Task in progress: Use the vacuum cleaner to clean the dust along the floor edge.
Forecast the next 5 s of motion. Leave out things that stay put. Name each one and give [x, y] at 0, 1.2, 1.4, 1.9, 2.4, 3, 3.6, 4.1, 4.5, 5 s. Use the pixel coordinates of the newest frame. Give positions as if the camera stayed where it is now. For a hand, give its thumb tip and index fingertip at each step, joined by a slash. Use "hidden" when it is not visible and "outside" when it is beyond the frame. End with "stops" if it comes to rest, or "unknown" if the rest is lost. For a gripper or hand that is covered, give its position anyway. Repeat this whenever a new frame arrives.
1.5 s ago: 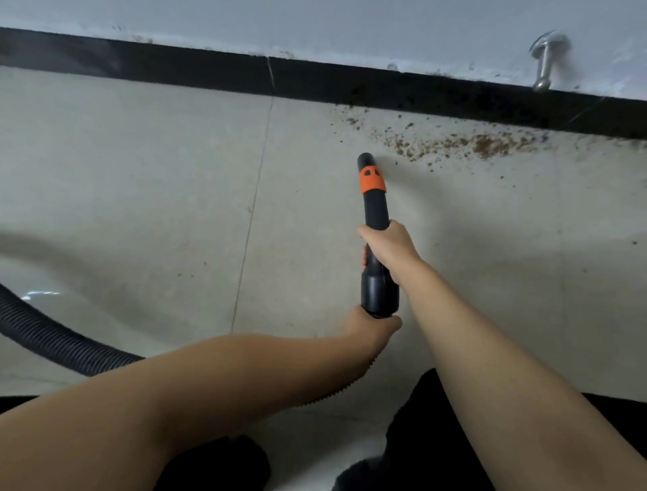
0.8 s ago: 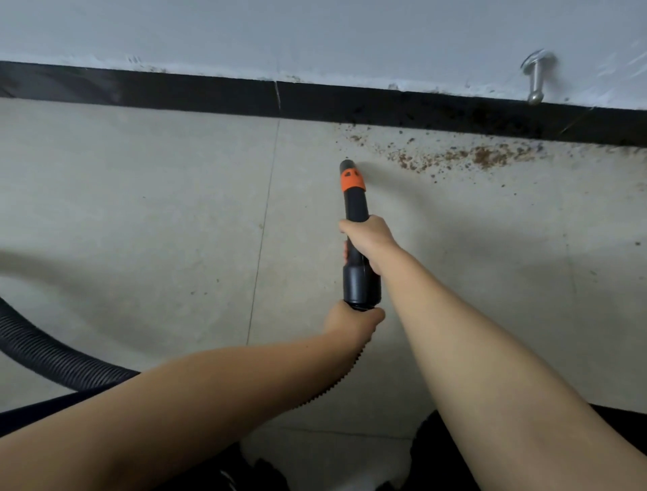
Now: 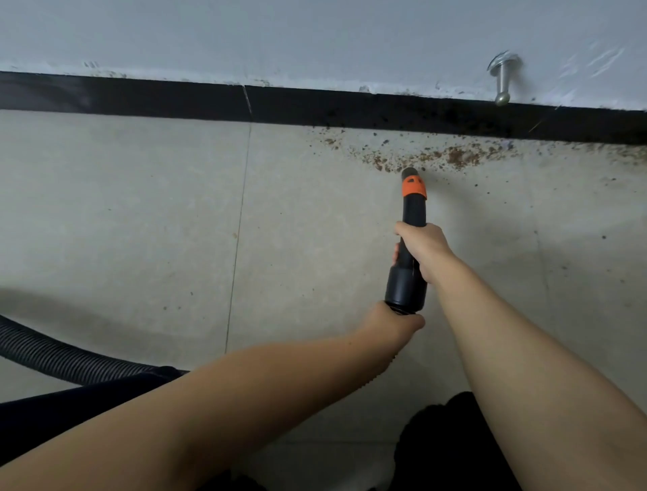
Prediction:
black and orange vacuum wand with ribbed hose: [413, 226] [355, 212] [351, 207] [382, 194] [324, 194] [330, 185] [360, 175] [308, 184] [368, 219] [380, 245]
left hand: [420, 322]/[412, 313] [377, 305]/[371, 297] [371, 298]/[365, 291] [394, 285]/[388, 279] [346, 284]/[340, 279] [353, 273]/[348, 270] [370, 261]/[364, 257] [340, 264]/[335, 265] [370, 314]/[366, 308] [365, 340]/[359, 335]
right hand: [393, 234]/[398, 233] [340, 223]/[344, 221] [336, 217]/[341, 215] [364, 204]/[369, 204] [310, 206]/[315, 204] [316, 197]/[322, 195] [343, 185]/[348, 184] [296, 193]/[301, 190] [352, 225]/[357, 227] [362, 249]/[368, 249]

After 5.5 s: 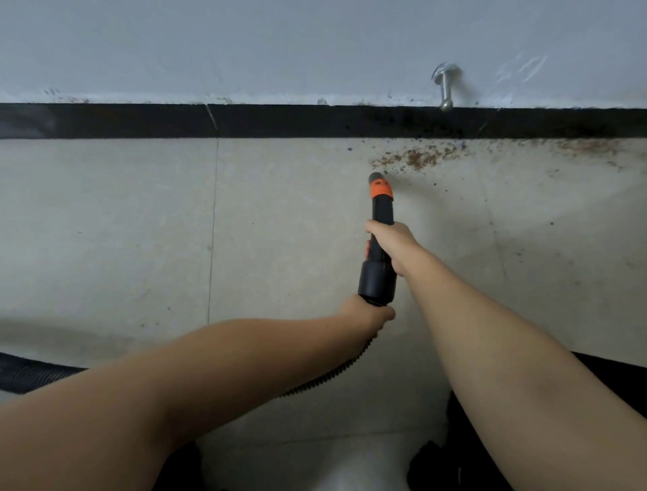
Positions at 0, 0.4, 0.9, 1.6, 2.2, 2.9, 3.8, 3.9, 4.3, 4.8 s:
black and orange vacuum wand with ribbed hose: [382, 225] [447, 225] [409, 213] [413, 207] [445, 195] [445, 198] [398, 193] [380, 197] [413, 182] [420, 177]
left hand: [391, 315]/[383, 306] [452, 312]/[440, 305] [437, 302]/[429, 298] [431, 294]/[425, 285] [452, 276]/[439, 267] [457, 281]/[445, 271] [428, 273]/[418, 268] [415, 276]/[407, 273] [422, 260]/[410, 255] [435, 255]/[424, 249]
right hand: [363, 233]/[369, 234] [423, 233]/[429, 233] [395, 225]/[399, 225] [397, 218]/[402, 216] [425, 203]/[430, 203] [426, 208]/[431, 208] [385, 204]/[388, 203] [369, 208]/[372, 206] [395, 191]/[400, 190] [402, 187]/[407, 186]

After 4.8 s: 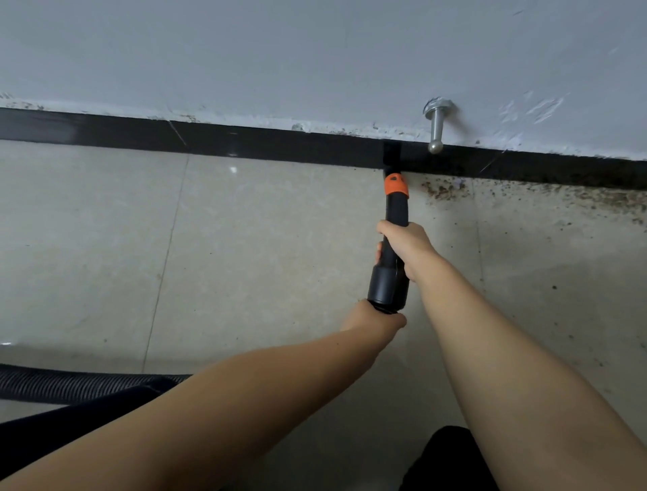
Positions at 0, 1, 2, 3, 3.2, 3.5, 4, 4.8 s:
black and orange vacuum wand with ribbed hose: [396, 226] [437, 273] [487, 259] [503, 248] [477, 244] [448, 241] [488, 232] [454, 259]
left hand: [401, 321]/[392, 309] [427, 375]/[418, 363] [481, 361]/[473, 355] [480, 335]/[472, 328] [469, 339]/[460, 328] [447, 338]/[439, 328] [466, 318]/[455, 307] [427, 348]/[416, 335]
right hand: [376, 235]/[382, 234] [412, 277]/[418, 279] [456, 263]/[464, 268] [475, 250]/[481, 253] [451, 249]/[456, 250] [427, 249]/[433, 249] [462, 236]/[467, 237] [433, 259]/[437, 261]

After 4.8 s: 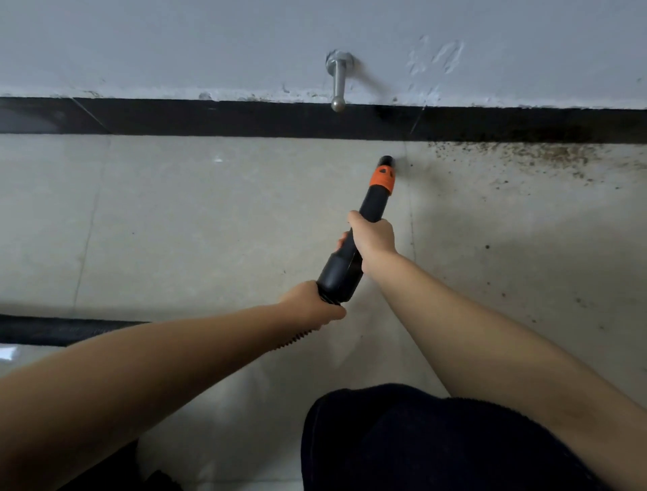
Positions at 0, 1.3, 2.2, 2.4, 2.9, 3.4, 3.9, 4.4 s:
black and orange vacuum wand with ribbed hose: [368, 221] [379, 238] [404, 261] [436, 245] [524, 243] [535, 244] [525, 247] [527, 235]
left hand: [342, 312]/[335, 301] [328, 328]/[319, 324] [326, 315]/[313, 308] [373, 323]/[364, 315] [477, 332]/[462, 321] [527, 335]/[496, 314] [543, 344]/[514, 340] [549, 332]/[523, 325]
right hand: [348, 223]/[353, 225] [355, 232]/[357, 240] [388, 248]/[388, 257] [414, 238]/[411, 244] [493, 238]/[492, 248] [507, 244]/[512, 251] [496, 254]/[504, 257] [498, 245]/[502, 246]

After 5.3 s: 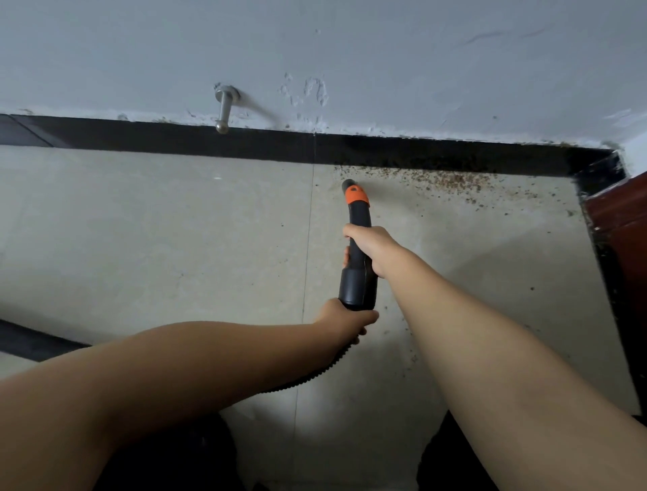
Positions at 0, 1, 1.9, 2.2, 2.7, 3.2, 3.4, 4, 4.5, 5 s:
black and orange vacuum wand with ribbed hose: [360, 227] [353, 210] [373, 209] [352, 208] [323, 234] [316, 228] [364, 259] [395, 264] [434, 258] [484, 263]
left hand: [374, 315]/[363, 310] [358, 293]/[346, 288] [377, 292]/[367, 284] [363, 290]/[354, 285] [342, 324]/[333, 318] [327, 314]/[315, 310] [346, 349]/[332, 346] [381, 355]/[366, 348] [409, 342]/[397, 333] [458, 347]/[445, 334]
right hand: [343, 239]/[349, 240] [335, 218]/[340, 221] [355, 217]/[361, 219] [336, 218]/[342, 220] [308, 246]/[314, 246] [298, 238]/[305, 238] [343, 261]/[348, 265] [372, 266]/[378, 271] [412, 258]/[418, 263] [459, 261]/[465, 268]

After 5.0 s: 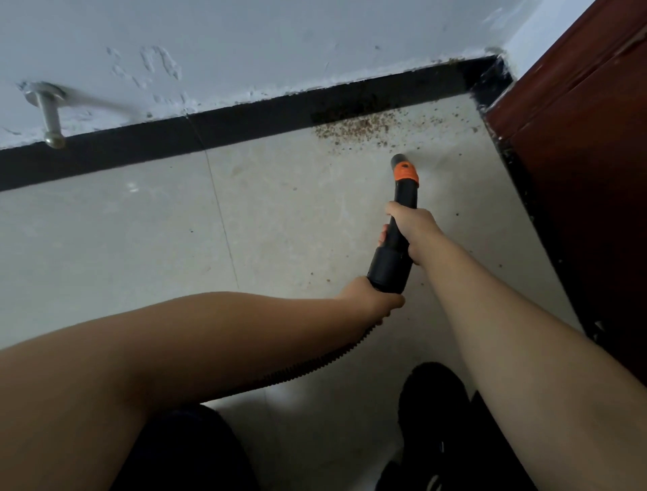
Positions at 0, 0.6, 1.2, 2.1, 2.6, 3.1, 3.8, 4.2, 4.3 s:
black and orange vacuum wand with ribbed hose: [404, 210] [395, 193] [380, 190] [370, 186] [394, 165] [399, 154] [345, 169] [375, 162] [385, 159]
left hand: [401, 301]/[387, 291] [417, 282]/[407, 278] [408, 274]/[398, 277] [407, 264]/[398, 275] [412, 251]/[403, 249] [421, 238]/[411, 236] [386, 252]/[377, 251] [399, 243]/[390, 241] [406, 241]/[396, 238]
right hand: [383, 214]/[389, 219] [376, 203]/[383, 201] [365, 202]/[370, 200] [356, 201]/[360, 197] [376, 178]/[382, 177] [381, 167]/[386, 167] [332, 186]/[337, 182] [360, 175]/[365, 172] [370, 172]/[374, 170]

